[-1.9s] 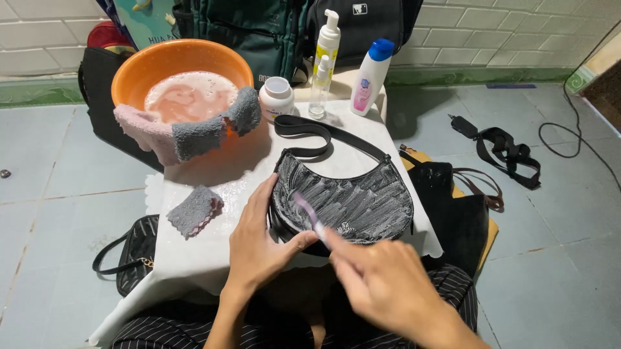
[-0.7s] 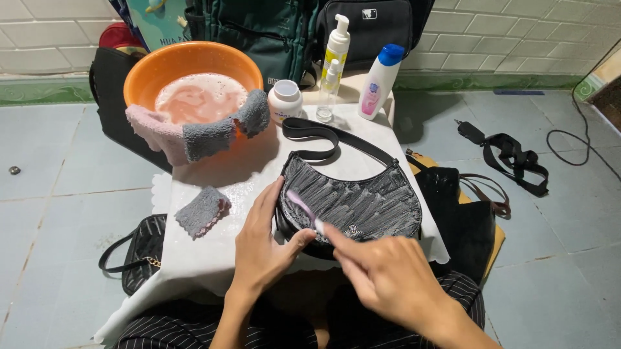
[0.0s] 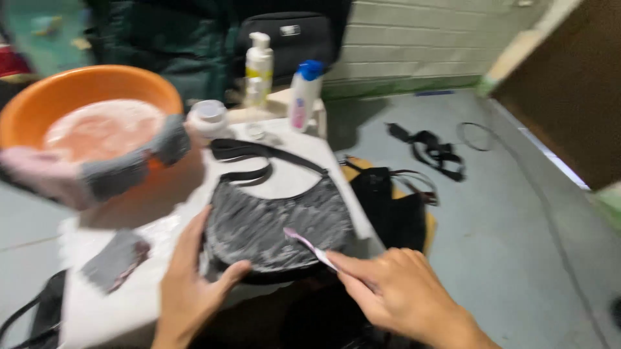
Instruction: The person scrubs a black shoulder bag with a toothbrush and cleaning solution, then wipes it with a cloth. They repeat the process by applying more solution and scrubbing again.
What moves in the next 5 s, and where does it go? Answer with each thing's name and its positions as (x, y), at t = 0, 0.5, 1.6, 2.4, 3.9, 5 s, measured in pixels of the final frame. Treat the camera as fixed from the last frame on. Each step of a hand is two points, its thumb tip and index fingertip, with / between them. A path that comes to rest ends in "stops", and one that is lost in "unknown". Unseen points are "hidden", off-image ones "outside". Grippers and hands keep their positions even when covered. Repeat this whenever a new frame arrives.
purple and white toothbrush: (322, 256) (335, 277) (354, 253) (341, 263) (353, 247) (295, 240)
left hand: (251, 267)/(209, 211) (254, 268)/(212, 208) (265, 266)/(210, 205) (231, 194)/(210, 240) (223, 233)/(215, 209) (241, 255)/(227, 209)
right hand: (351, 275)/(334, 260) (366, 304)/(341, 281) (377, 284)/(364, 257) (356, 285)/(348, 264) (378, 270)/(361, 247) (319, 256)/(297, 251)

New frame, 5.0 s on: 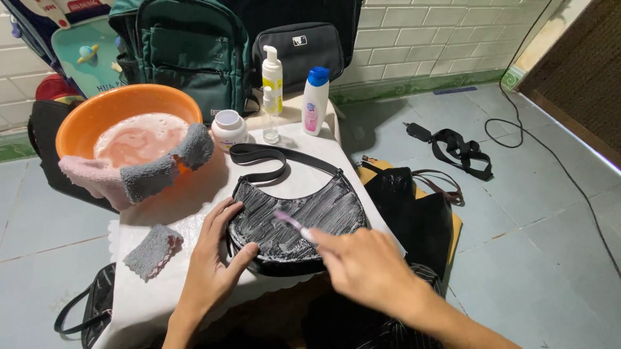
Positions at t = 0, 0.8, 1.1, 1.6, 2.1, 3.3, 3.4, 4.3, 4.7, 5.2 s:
purple and white toothbrush: (307, 234) (355, 269) (300, 284) (365, 200) (363, 196) (266, 225) (260, 238) (346, 226) (264, 182) (144, 119)
left hand: (257, 247)/(243, 206) (287, 264)/(239, 203) (285, 267)/(238, 205) (284, 266)/(237, 204) (283, 264)/(235, 204) (284, 266)/(229, 201) (278, 263)/(228, 201) (283, 264)/(221, 197) (278, 259)/(220, 197) (274, 257)/(217, 197)
right hand: (329, 248)/(309, 243) (386, 300)/(365, 263) (330, 323)/(319, 285) (383, 219)/(373, 200) (386, 216)/(371, 196) (287, 252)/(275, 221) (283, 269)/(271, 237) (369, 237)/(353, 225) (181, 143)/(178, 149) (160, 118)/(155, 116)

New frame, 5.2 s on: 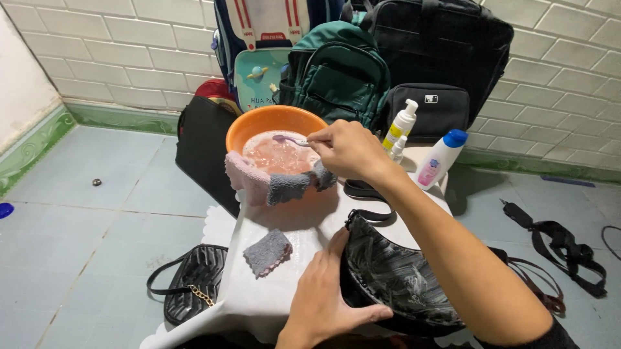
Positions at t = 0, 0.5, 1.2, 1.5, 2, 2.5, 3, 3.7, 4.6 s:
purple and white toothbrush: (305, 143) (374, 174) (472, 316) (451, 339) (485, 343) (495, 307) (481, 294) (417, 337) (410, 295)
left hand: (390, 312)/(343, 230) (386, 318)/(347, 237) (386, 323)/(350, 237) (388, 325)/(349, 237) (386, 324)/(350, 236) (388, 321)/(351, 236) (385, 323)/(349, 236) (388, 328)/(349, 235) (382, 300)/(347, 237)
right hand: (319, 147)/(311, 143) (388, 187)/(375, 170) (491, 347)/(472, 316) outside/(454, 341) outside (515, 346)/(501, 316) (506, 324)/(485, 299) outside/(432, 348) (429, 326)/(416, 305)

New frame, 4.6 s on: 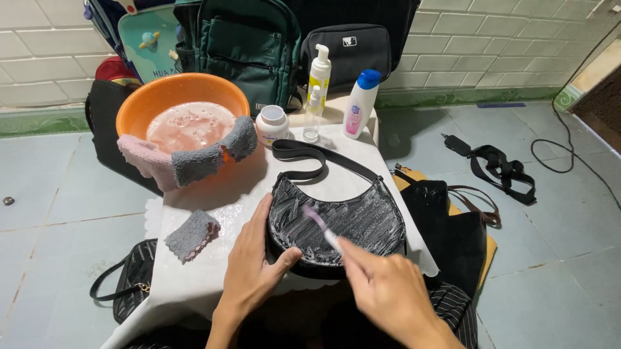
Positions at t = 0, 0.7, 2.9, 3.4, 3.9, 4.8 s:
purple and white toothbrush: (332, 238) (336, 193) (240, 199) (240, 217) stops
grey and pink two-sided cloth: (240, 139) (240, 139) (240, 139) (250, 129) (201, 117) (204, 120)
left hand: (303, 249)/(269, 196) (293, 242)/(264, 197) (238, 214)/(230, 221) (242, 137)/(243, 124) (189, 108)/(189, 122) (185, 116)/(183, 111)
right hand: (353, 262)/(343, 246) (367, 207)/(340, 198) unknown

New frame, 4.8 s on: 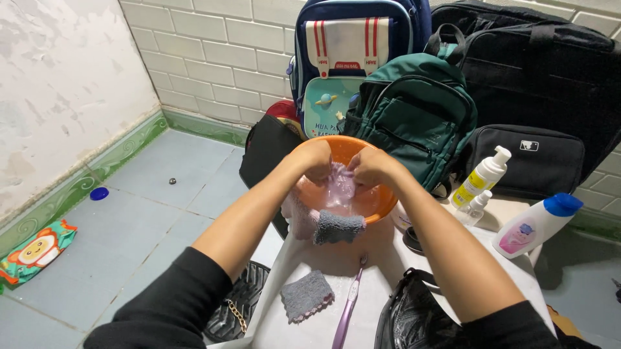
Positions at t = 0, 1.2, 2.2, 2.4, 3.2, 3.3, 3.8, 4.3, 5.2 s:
grey and pink two-sided cloth: (340, 184) (347, 165) (341, 171) (341, 165) (337, 161) (337, 154) (321, 152) (334, 160) (338, 160)
left hand: (325, 176)/(321, 167) (331, 143)/(333, 159) (349, 155)/(351, 149) (344, 147)/(353, 133) (342, 148)/(336, 132) (338, 140)/(334, 129) (342, 139)/(325, 122) (329, 135)/(319, 128) (349, 166)/(348, 166)
right hand: (358, 182)/(346, 175) (368, 145)/(361, 149) (348, 161)/(350, 151) (349, 159)/(351, 148) (336, 162)/(340, 151) (335, 156)/(342, 151) (340, 162)/(330, 153) (337, 164)/(344, 131) (353, 157)/(346, 143)

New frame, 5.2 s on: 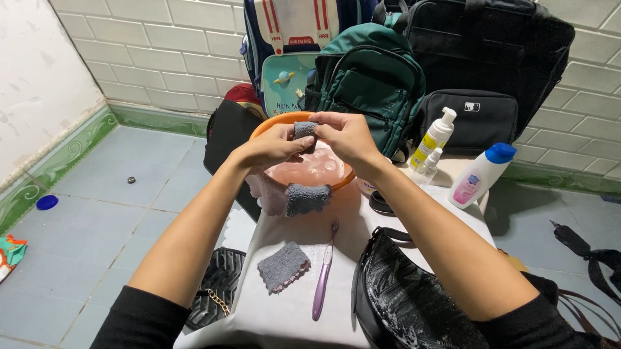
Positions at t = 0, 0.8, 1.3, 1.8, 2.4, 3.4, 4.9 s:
grey and pink two-sided cloth: (305, 135) (305, 151) (318, 130) (312, 136) (320, 133) (221, 14) outside
left hand: (316, 140)/(316, 140) (302, 160)/(295, 162) (312, 133)/(302, 123) (321, 138)/(308, 156) (310, 119)/(309, 119) (293, 50)/(271, 55) outside
right hand: (319, 130)/(310, 117) (314, 156)/(315, 153) (308, 143)/(318, 145) (317, 135)/(314, 123) (319, 150)/(314, 144) (406, 15)/(381, 20) outside

